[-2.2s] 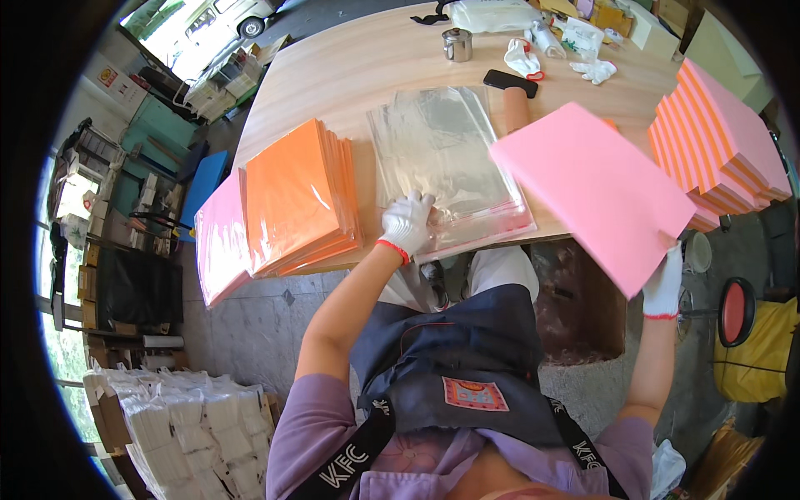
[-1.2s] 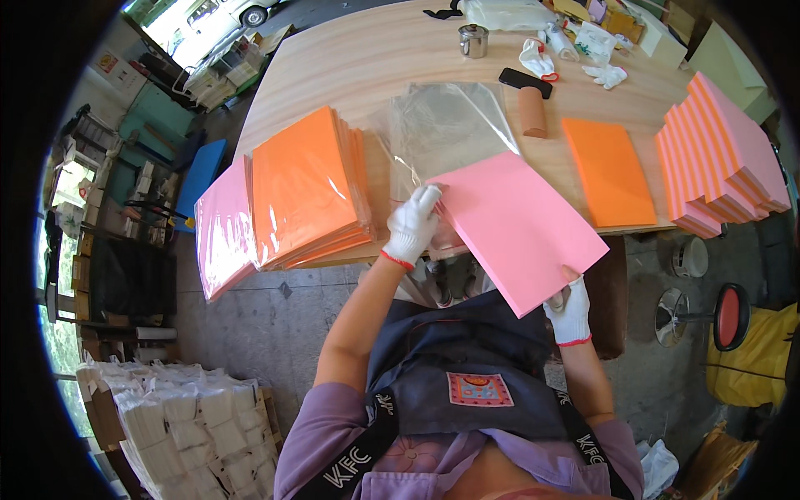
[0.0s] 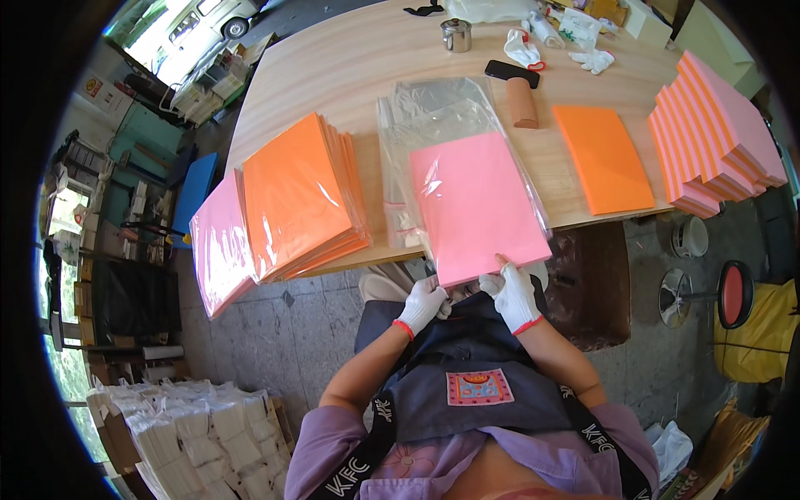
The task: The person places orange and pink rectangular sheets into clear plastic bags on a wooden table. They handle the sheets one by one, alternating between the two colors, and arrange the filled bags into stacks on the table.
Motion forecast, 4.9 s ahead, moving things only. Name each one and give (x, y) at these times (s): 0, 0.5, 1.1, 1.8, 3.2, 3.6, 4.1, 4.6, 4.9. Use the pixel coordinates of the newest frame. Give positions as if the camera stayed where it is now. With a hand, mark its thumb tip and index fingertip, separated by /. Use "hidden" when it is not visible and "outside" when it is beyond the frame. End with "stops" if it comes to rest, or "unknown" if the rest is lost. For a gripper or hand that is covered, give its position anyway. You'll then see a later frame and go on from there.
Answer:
pink sheet bundle: (479, 206) (462, 174) (459, 174) (466, 179) (470, 214) (469, 219) (433, 187) (214, 238) (217, 244)
clear plastic bag: (472, 190) (466, 186) (465, 190) (472, 198) (471, 212) (469, 216) (431, 188) (213, 239) (217, 245)
left hand: (450, 283)/(455, 287) (443, 284)/(446, 288) (425, 283)/(431, 288) (414, 281)/(418, 267) (410, 262)/(419, 264) (431, 276)/(420, 278) (387, 267)/(381, 255) (199, 295)/(201, 288) (225, 305)/(203, 281)
right hand: (500, 259)/(496, 257) (473, 263)/(475, 274) (445, 279)/(453, 273) (607, 296)/(610, 292) (538, 245)/(540, 253) (522, 260)/(531, 241) (514, 228)/(505, 203) (238, 249)/(255, 239) (255, 275)/(245, 241)

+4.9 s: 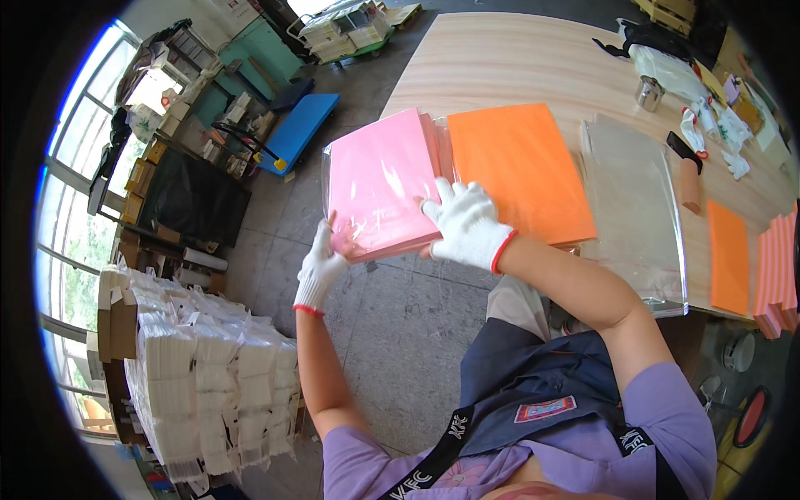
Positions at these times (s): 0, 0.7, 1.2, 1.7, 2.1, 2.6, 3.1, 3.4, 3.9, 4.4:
pink sheet bundle: (381, 182) (397, 169) stops
clear plastic bag: (381, 182) (397, 169) stops
orange sheet bundle: (729, 256) (729, 256) (722, 258) (717, 267) (727, 263) (708, 311) (669, 314) (668, 297) (664, 293) (658, 275)
clear plastic bag: (634, 210) (634, 210) (634, 210) (634, 210) (634, 210) (630, 208) (636, 205) (632, 203) (622, 215) (633, 246)
left hand: (359, 254)/(335, 214) (342, 248)/(328, 204) (624, 297)/(634, 268) (623, 258)/(625, 239) (606, 253)/(614, 240) (599, 248)/(611, 237) (595, 248)/(608, 234) (604, 243)/(621, 231) (616, 275)/(605, 247) (615, 323)/(616, 319)
right hand: (428, 238)/(428, 195) (606, 255)/(618, 224) (738, 298)/(745, 310) (725, 317)/(717, 316) (729, 298)/(728, 295) (731, 362)/(724, 343) (701, 353)/(691, 343) (692, 345)/(685, 338) (685, 347)/(679, 336) (669, 330)/(662, 320)

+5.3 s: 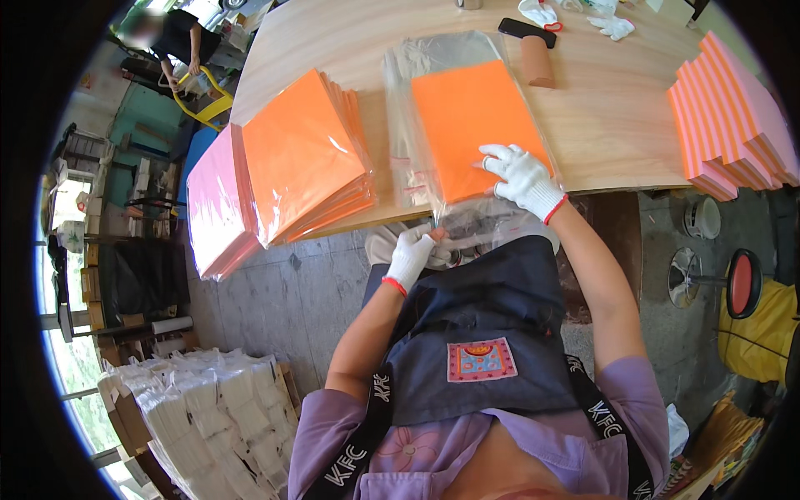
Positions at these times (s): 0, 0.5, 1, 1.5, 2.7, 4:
orange sheet bundle: (478, 129) (479, 131) (482, 133) (478, 131) (479, 144) (294, 152)
clear plastic bag: (481, 147) (484, 147) (491, 153) (490, 149) (485, 144) (283, 155)
left hand: (439, 231)/(443, 236) (435, 238)/(443, 245) (428, 257)/(431, 235) (438, 230)/(442, 223) (458, 229)/(451, 190) (258, 232)/(283, 230)
right hand: (489, 190)/(480, 165) (447, 250)/(454, 245) (632, 269)/(634, 254) (543, 197)/(541, 192) (483, 224)/(481, 190) (368, 168)/(376, 163)

